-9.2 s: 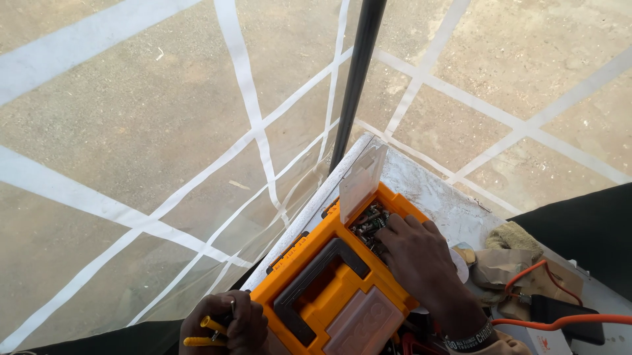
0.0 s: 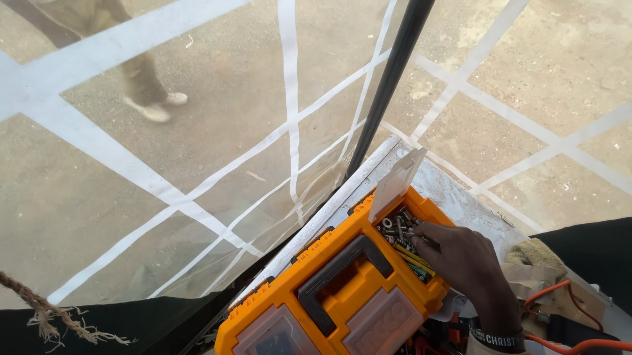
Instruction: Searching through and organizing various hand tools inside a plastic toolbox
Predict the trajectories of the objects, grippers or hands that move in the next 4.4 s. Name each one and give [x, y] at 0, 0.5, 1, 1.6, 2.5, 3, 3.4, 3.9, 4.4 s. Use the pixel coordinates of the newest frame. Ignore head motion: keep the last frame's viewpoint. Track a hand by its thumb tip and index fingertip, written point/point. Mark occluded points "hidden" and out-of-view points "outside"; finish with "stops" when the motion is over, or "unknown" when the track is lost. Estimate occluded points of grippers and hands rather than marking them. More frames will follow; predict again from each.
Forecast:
small green-capped screwdriver: [430, 243] [415, 232] [437, 254] [437, 269] [446, 256] stops
right hand: [417, 240]/[416, 238] [403, 227]/[413, 226] [425, 235]/[417, 216] [423, 253]/[426, 230] outside outside outside outside outside

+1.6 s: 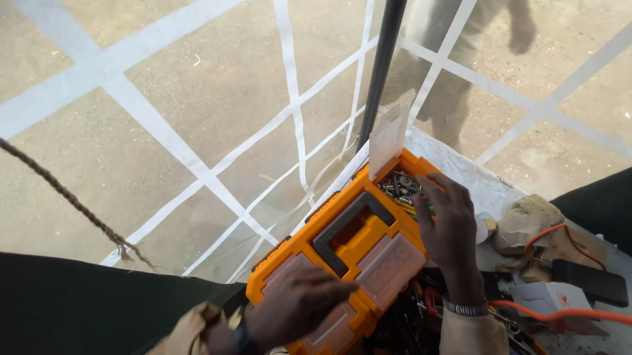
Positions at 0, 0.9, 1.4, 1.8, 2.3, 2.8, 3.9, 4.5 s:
orange and black plastic toolbox: [348, 251] [348, 251] [348, 251] [348, 251] [348, 251] [348, 251] [348, 251] [365, 248]
left hand: [345, 293]/[360, 287] [436, 233]/[447, 215] [405, 181]/[424, 165] [447, 231]/[444, 235] [454, 235]/[441, 222] [457, 237]/[458, 210] [397, 326]/[426, 301] outside/[324, 334]
right hand: [417, 197]/[418, 177] outside outside outside outside outside outside [431, 321]/[412, 300]

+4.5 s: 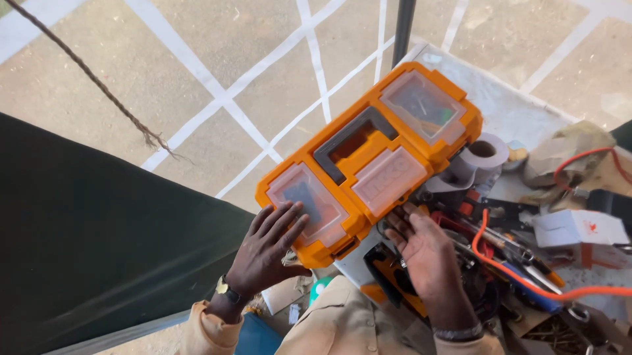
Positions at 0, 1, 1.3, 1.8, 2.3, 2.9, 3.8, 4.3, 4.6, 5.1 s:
orange and black plastic toolbox: [367, 163] [372, 157] [372, 158] [371, 158] [357, 156] [343, 146] [350, 151] [337, 143] [335, 141] [341, 144]
left hand: [317, 273]/[306, 217] [324, 268]/[326, 237] [332, 264]/[352, 247] [332, 263]/[340, 258] [225, 144]/[210, 128] [203, 132]/[197, 124] [242, 147]/[242, 147] [214, 121]/[205, 112] [205, 112]/[197, 109] [216, 129]/[229, 117]
right hand: [416, 218]/[403, 202] [349, 254]/[349, 242] [354, 258]/[353, 246] [359, 262]/[353, 252] [360, 259]/[349, 257] [390, 252]/[387, 249] [373, 247]/[371, 241] [371, 250]/[368, 244] [359, 250]/[357, 244] [359, 247]/[356, 243]

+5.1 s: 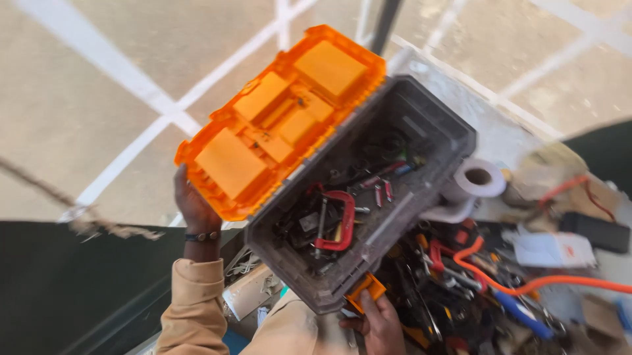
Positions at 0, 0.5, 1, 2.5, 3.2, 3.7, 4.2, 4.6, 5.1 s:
orange and black plastic toolbox: [341, 177] [333, 174] [340, 173] [355, 181] stops
red C-clamp: [452, 264] [452, 264] [445, 260] [348, 209] [351, 206] [341, 235] [427, 301] [458, 242] [389, 155]
red C-clamp: [335, 221] [335, 221] [335, 221] hidden hidden hidden [437, 267] [476, 205] [396, 162]
left hand: [185, 165]/[198, 145] [213, 180]/[221, 171] [335, 308]/[326, 272] [353, 315]/[330, 317] [350, 308]/[330, 314] [322, 234]/[321, 219] [402, 169]/[413, 137] [370, 225]/[378, 204] [372, 225]/[368, 213]
right hand: [364, 291]/[356, 282] [385, 315]/[379, 296] [456, 280]/[455, 271] [324, 244]/[329, 212] [329, 254]/[332, 237] [338, 247]/[337, 224] [454, 329]/[468, 301] [489, 243]/[509, 222] [407, 142]/[413, 139]

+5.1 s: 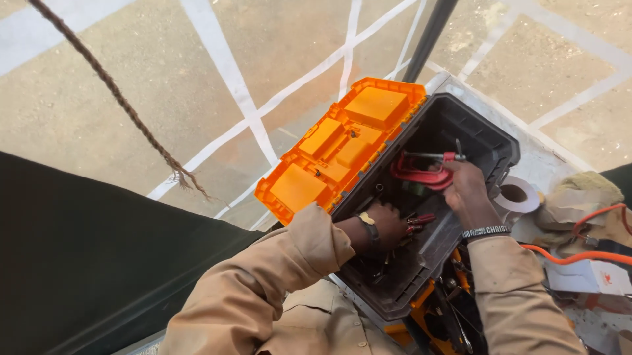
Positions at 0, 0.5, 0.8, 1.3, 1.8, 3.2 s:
red C-clamp: [425, 173] [413, 176] [417, 181] [410, 181] [417, 177] [417, 177]
red C-clamp: [431, 179] [422, 193] [429, 196] [432, 199] [436, 205] [436, 205]
left hand: [402, 238]/[399, 227] [402, 238]/[402, 233] [403, 238]/[401, 235] [400, 243]/[403, 234] [395, 224]/[391, 208] [407, 280]/[424, 267]
right hand: [443, 161]/[449, 159] [423, 173]/[456, 173] [444, 158]/[451, 150] [415, 201]/[436, 160] [399, 224]/[412, 195] [438, 300]/[446, 265]

